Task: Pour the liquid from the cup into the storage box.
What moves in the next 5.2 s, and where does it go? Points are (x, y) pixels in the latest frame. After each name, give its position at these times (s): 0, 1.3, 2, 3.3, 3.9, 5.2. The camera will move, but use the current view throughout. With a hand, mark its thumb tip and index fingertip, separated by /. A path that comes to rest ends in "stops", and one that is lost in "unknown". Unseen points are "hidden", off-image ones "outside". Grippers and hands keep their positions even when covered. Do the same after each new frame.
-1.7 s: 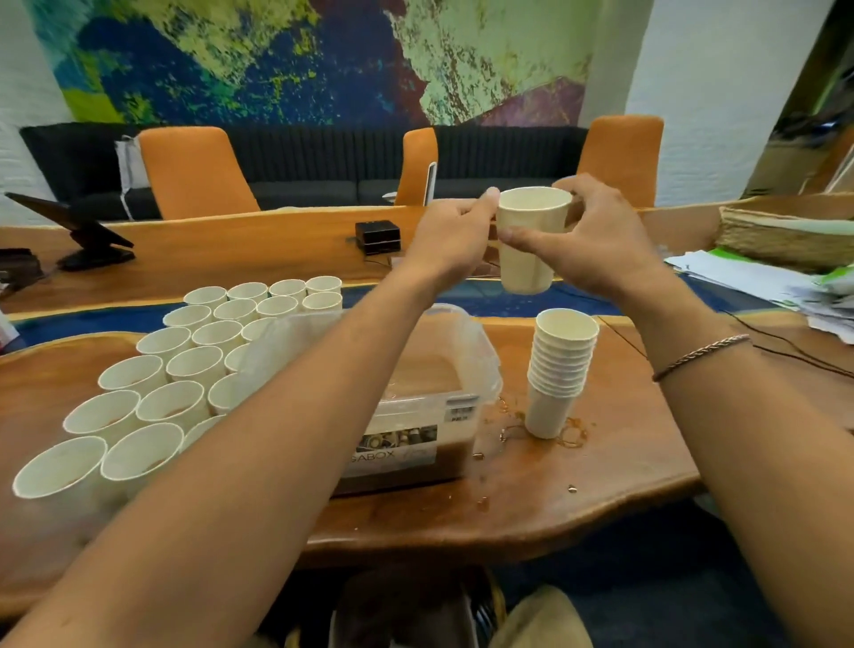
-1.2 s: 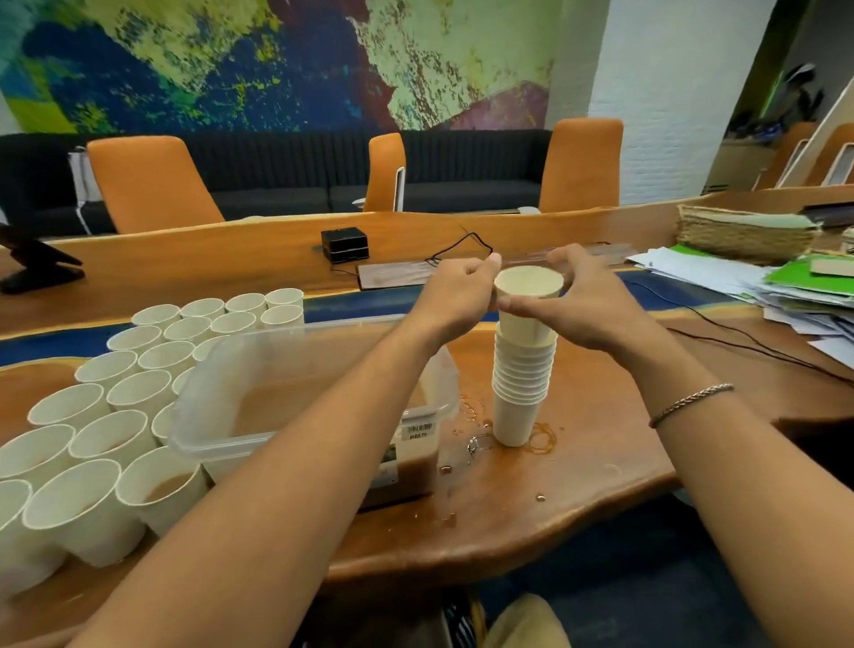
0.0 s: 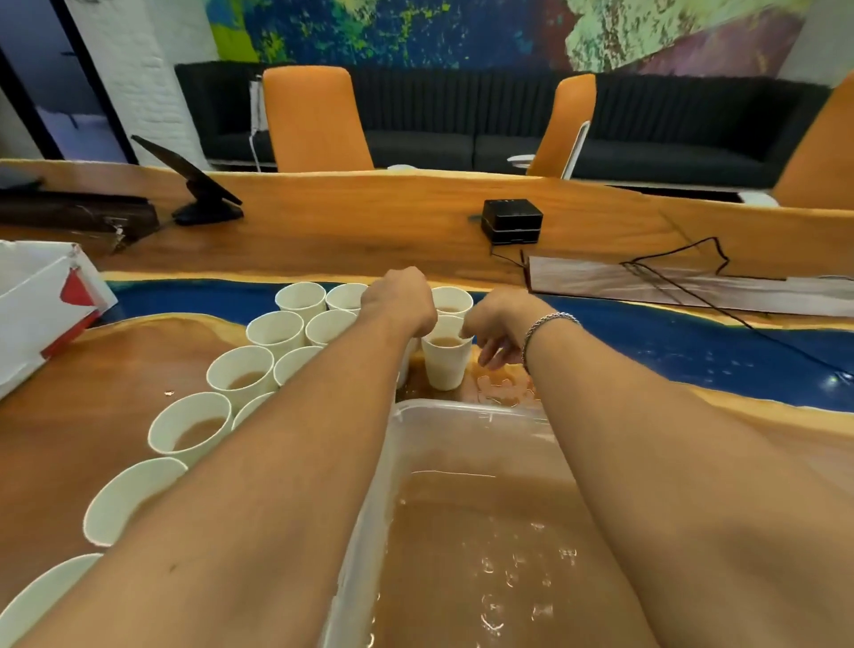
white paper cup: (447, 355) (672, 328) (674, 505) (621, 506) (624, 506) (618, 501)
left hand: (418, 308)/(414, 299) (621, 200)/(597, 230) (516, 380)/(514, 424) (501, 416)/(513, 393) stops
right hand: (465, 332)/(478, 341) (685, 231)/(681, 260) (608, 518)/(655, 400) (593, 549)/(620, 450) (604, 544)/(622, 448) (610, 539)/(622, 432)

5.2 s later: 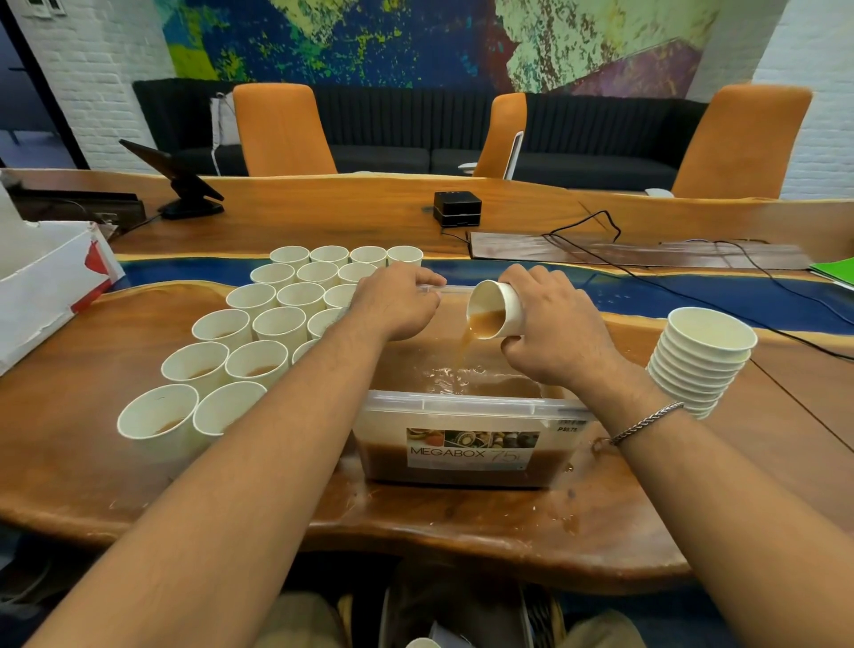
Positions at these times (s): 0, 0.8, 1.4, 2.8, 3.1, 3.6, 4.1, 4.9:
white paper cup: (495, 310) (494, 309) (494, 309) (660, 233) (736, 258) (719, 324) stops
left hand: (435, 287)/(443, 278) (442, 274)/(441, 281) (442, 273)/(442, 281) (635, 172)/(663, 209) (723, 189)/(718, 246) (648, 206)/(644, 248) (443, 221)/(440, 212) (405, 246)/(403, 249)
right hand: (497, 342)/(499, 280) (502, 337)/(497, 276) (506, 333)/(496, 272) (633, 248)/(708, 167) (707, 266)/(772, 199) (683, 247)/(748, 184) (445, 239)/(455, 228) (426, 253)/(438, 248)

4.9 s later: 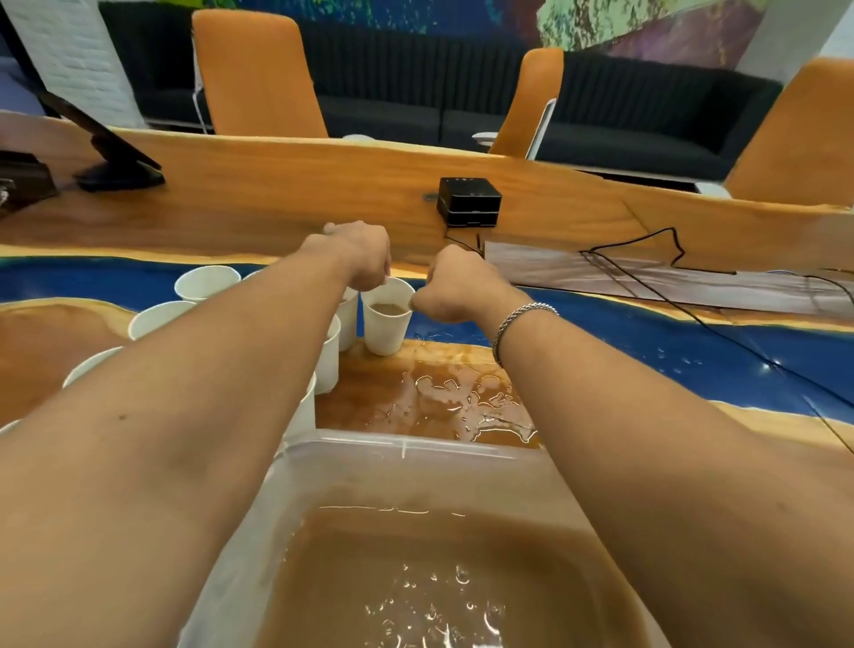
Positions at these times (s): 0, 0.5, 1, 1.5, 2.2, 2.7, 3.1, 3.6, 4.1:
white paper cup: (387, 317) (470, 282) (762, 481) outside (570, 604) (544, 627) (535, 644) (530, 643) (532, 633)
left hand: (387, 275)/(383, 281) (458, 220)/(460, 230) (638, 135)/(607, 226) (460, 443)/(460, 450) (419, 444)/(439, 425) stops
right hand: (415, 299)/(435, 294) (446, 311)/(479, 264) (588, 408)/(668, 298) (566, 598)/(664, 454) (504, 615)/(545, 460) (501, 637)/(540, 516) outside/(528, 539) outside/(527, 530) (496, 644)/(532, 523)

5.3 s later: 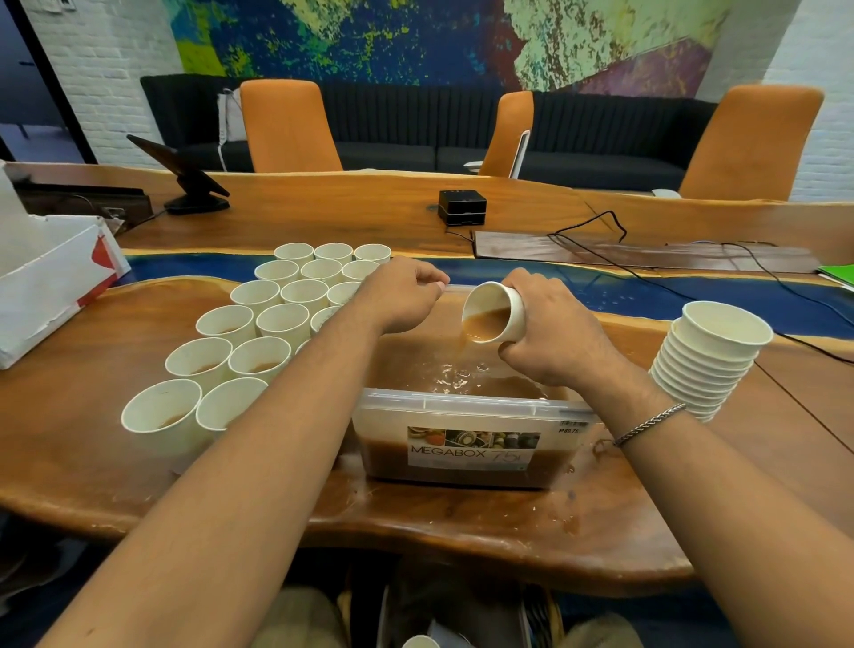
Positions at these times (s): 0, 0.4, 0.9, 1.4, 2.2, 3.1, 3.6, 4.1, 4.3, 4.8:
white paper cup: (494, 314) (494, 313) (495, 314) (497, 314) (495, 310) (525, 260) (728, 229) (716, 324) stops
left hand: (440, 280)/(449, 278) (440, 280)/(449, 279) (440, 280)/(448, 278) (440, 282)/(448, 279) (440, 280)/(448, 277) (464, 218)/(477, 247) (700, 175)/(715, 211) (695, 223)/(689, 273) (636, 195)/(637, 230) (405, 212)/(409, 218)
right hand: (490, 349)/(498, 288) (492, 348)/(499, 288) (493, 348)/(498, 286) (500, 346)/(501, 287) (507, 339)/(499, 275) (501, 290)/(542, 235) (703, 238)/(793, 163) (713, 270)/(795, 214) (664, 214)/(719, 176) (419, 209)/(426, 215)

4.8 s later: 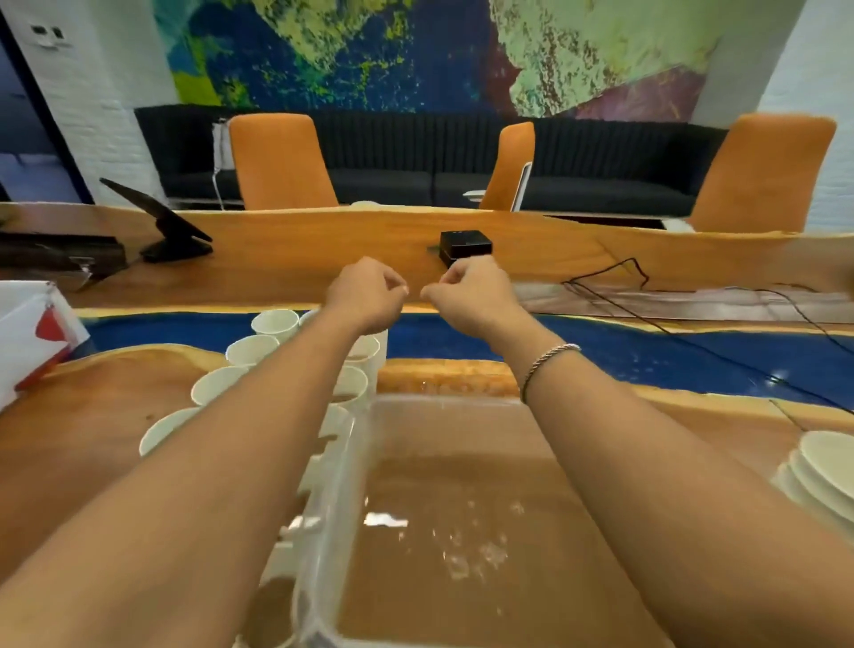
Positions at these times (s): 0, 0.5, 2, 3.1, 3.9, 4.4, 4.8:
white paper cup: (371, 333) (372, 332) (573, 394) (532, 436) (529, 446) stops
left hand: (406, 287)/(410, 291) (357, 305)/(357, 312) (512, 273)/(511, 331) (443, 394)/(462, 389) (446, 398)/(463, 389) (448, 397)/(462, 386) (458, 380)/(455, 406)
right hand: (423, 290)/(432, 296) (396, 303)/(399, 308) (538, 409)/(560, 334) (511, 489)/(528, 405) (514, 501)/(524, 412) (517, 499)/(526, 407) (520, 499)/(529, 405)

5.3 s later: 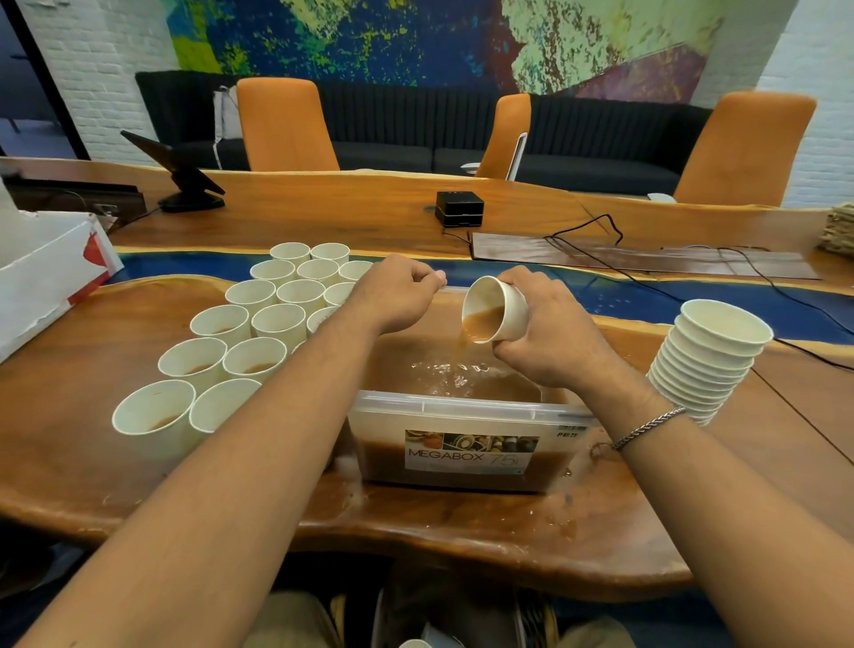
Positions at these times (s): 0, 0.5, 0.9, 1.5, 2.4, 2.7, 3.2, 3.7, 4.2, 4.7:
white paper cup: (495, 310) (495, 311) (496, 313) (496, 315) (496, 312) (499, 297) (512, 282) (676, 229) (763, 272) (719, 318)
left hand: (441, 269)/(432, 296) (443, 268)/(446, 291) (443, 268)/(446, 290) (445, 270)/(446, 291) (443, 272)/(445, 284) (443, 272)/(446, 285) (451, 247)/(458, 266) (636, 159)/(661, 208) (747, 202)/(743, 267) (614, 201)/(596, 250)
right hand: (483, 347)/(494, 280) (485, 347)/(494, 281) (488, 348)/(494, 281) (493, 346)/(493, 280) (503, 339)/(490, 274) (505, 331)/(496, 263) (485, 308)/(526, 257) (651, 218)/(700, 188) (747, 255)/(801, 223) (622, 188)/(654, 173)

